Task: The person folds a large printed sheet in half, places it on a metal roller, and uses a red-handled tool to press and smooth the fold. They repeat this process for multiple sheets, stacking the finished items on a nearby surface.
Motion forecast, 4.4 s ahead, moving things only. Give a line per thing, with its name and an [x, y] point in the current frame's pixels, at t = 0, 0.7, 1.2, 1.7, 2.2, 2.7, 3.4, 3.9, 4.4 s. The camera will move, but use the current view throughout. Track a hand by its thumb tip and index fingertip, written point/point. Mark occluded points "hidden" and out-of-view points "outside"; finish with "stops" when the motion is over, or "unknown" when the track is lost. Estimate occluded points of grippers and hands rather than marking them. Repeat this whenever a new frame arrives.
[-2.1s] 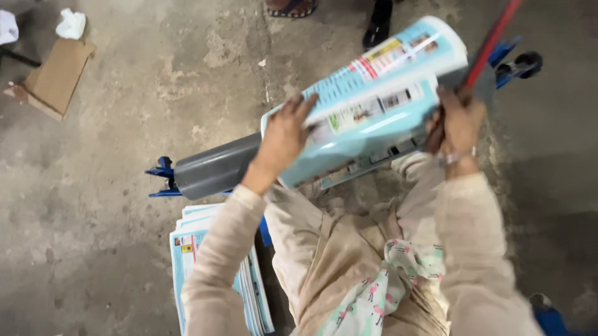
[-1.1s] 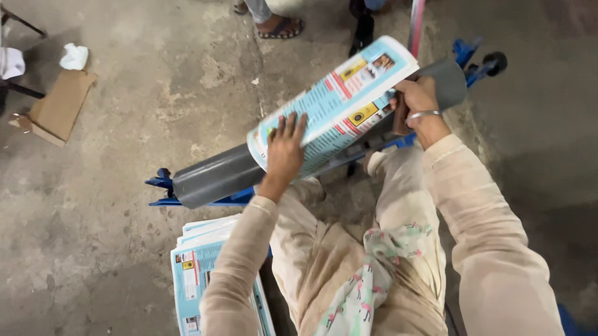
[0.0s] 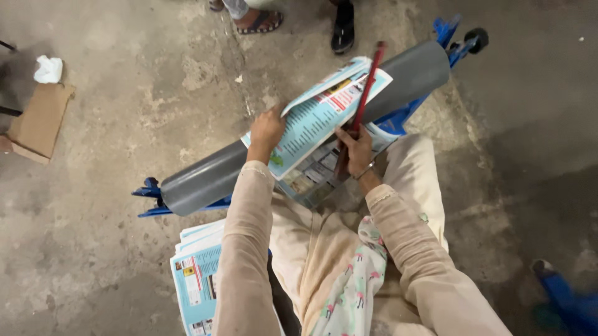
red-bladed knife with wooden handle: [361, 110] [340, 116] [346, 124] [361, 130] [376, 141] [424, 156] [519, 23] [528, 2] [521, 3]
bunch of light-blue printed sheets: [320, 126] [320, 126] [321, 120] [321, 121] [316, 110] [317, 110] [313, 108] stops
left hand: [283, 115]/[287, 102] [287, 116]/[289, 102] [287, 121]/[284, 102] [316, 151]/[293, 116] [318, 155]/[313, 127] [316, 154]/[316, 132] [329, 166]/[316, 135] [332, 161]/[315, 134] [329, 160]/[314, 136]
right hand: [340, 131]/[345, 125] [336, 139]/[340, 137] [340, 143]/[344, 140] [349, 151]/[350, 151] [362, 163]/[373, 150] [405, 177]/[412, 168] [489, 35]/[494, 38] [491, 30]/[495, 36] [479, 33]/[507, 31]

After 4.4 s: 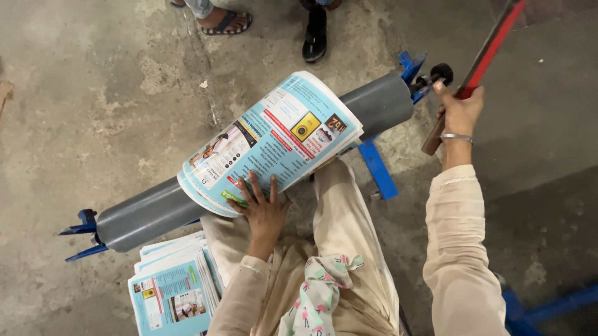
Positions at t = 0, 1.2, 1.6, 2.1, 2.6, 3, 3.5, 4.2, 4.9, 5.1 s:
red-bladed knife with wooden handle: [475, 75] [286, 334] stops
bunch of light-blue printed sheets: [271, 143] [274, 158] [276, 166] [344, 182] [381, 204] [374, 202] [349, 181] [327, 193] [310, 226] [326, 201]
left hand: [291, 200]/[274, 176] [260, 206]/[253, 179] [277, 217]/[272, 193] [238, 193]/[212, 164] [322, 242]/[302, 207] [267, 217]/[263, 206] [245, 284]/[247, 261] [222, 213]/[249, 204] [197, 276]/[204, 246] [214, 235]/[236, 216]
right hand: [438, 84]/[464, 84] [344, 161]/[341, 153] [349, 184]/[331, 164] [384, 190]/[383, 173] [459, 238]/[451, 224] [409, 244]/[410, 224] [444, 212]/[441, 185] [400, 176]/[396, 152] [373, 175]/[373, 142] [380, 181]/[381, 152]

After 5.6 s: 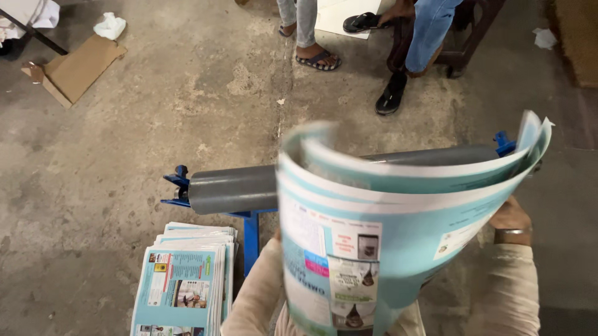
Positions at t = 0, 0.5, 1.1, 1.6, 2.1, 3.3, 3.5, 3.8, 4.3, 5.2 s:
bunch of light-blue printed sheets: [402, 233] [403, 295] [368, 200] [366, 209] [353, 207] [341, 207] [343, 203] [369, 216] [356, 208] [358, 205]
left hand: [305, 202]/[317, 194] [234, 281]/[236, 250] [240, 210]/[233, 203] [357, 222]/[335, 185] [361, 233]/[356, 190] [311, 215]/[290, 189] [306, 214]/[284, 190] [246, 236]/[261, 225] [253, 230]/[252, 217] [246, 227]/[215, 189]
right hand: [499, 181]/[483, 171] [495, 250]/[476, 230] [464, 203]/[467, 191] [460, 213]/[457, 189] [447, 212]/[467, 197] [377, 213]/[379, 182] [411, 208]/[425, 179] [464, 211]/[476, 188] [468, 208]/[469, 193] [517, 185]/[532, 153]

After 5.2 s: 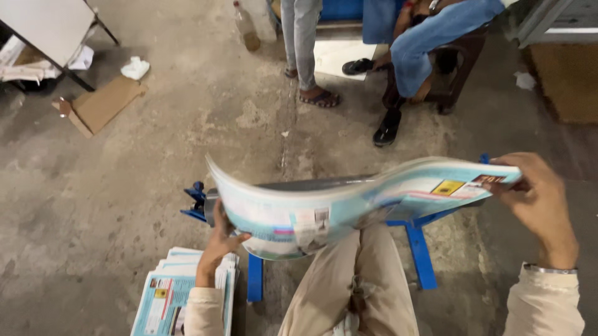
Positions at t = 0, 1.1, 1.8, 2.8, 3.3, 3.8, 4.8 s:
bunch of light-blue printed sheets: [350, 207] [320, 219] [365, 224] [365, 213] [368, 213] [359, 206] [353, 179]
left hand: [248, 234]/[221, 198] [280, 264]/[272, 218] [306, 235]/[311, 201] [254, 231]/[253, 223] [257, 184]/[243, 153] [262, 260]/[262, 252] [298, 287]/[301, 286]
right hand: [486, 183]/[494, 153] [392, 265]/[393, 225] [433, 277]/[442, 249] [509, 213]/[539, 168] [520, 197]/[530, 176] [445, 243]/[451, 229] [457, 176]/[467, 168]

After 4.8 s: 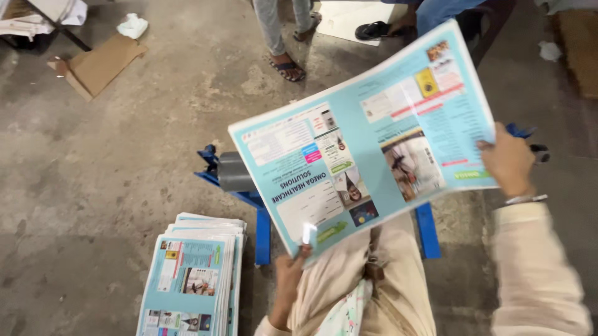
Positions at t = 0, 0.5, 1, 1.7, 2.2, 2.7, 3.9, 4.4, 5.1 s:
red-bladed knife with wooden handle: [374, 271] [374, 271] hidden hidden hidden [462, 229] [430, 75] [425, 109] [461, 77]
bunch of light-blue printed sheets: [364, 149] [219, 193] [172, 259] [172, 287] [204, 261] stops
left hand: [308, 249]/[311, 249] [156, 329]/[149, 324] outside outside [257, 272]/[249, 271] [310, 195]/[295, 178] [365, 151]/[347, 137] [358, 139]/[341, 145] [350, 126]/[327, 113]
right hand: [477, 146]/[488, 138] [305, 171]/[303, 161] [204, 209]/[191, 199] [204, 240]/[192, 216] [354, 289]/[363, 274] [464, 263]/[483, 254] [463, 91]/[457, 77] [442, 121]/[443, 116] [447, 94]/[458, 98]

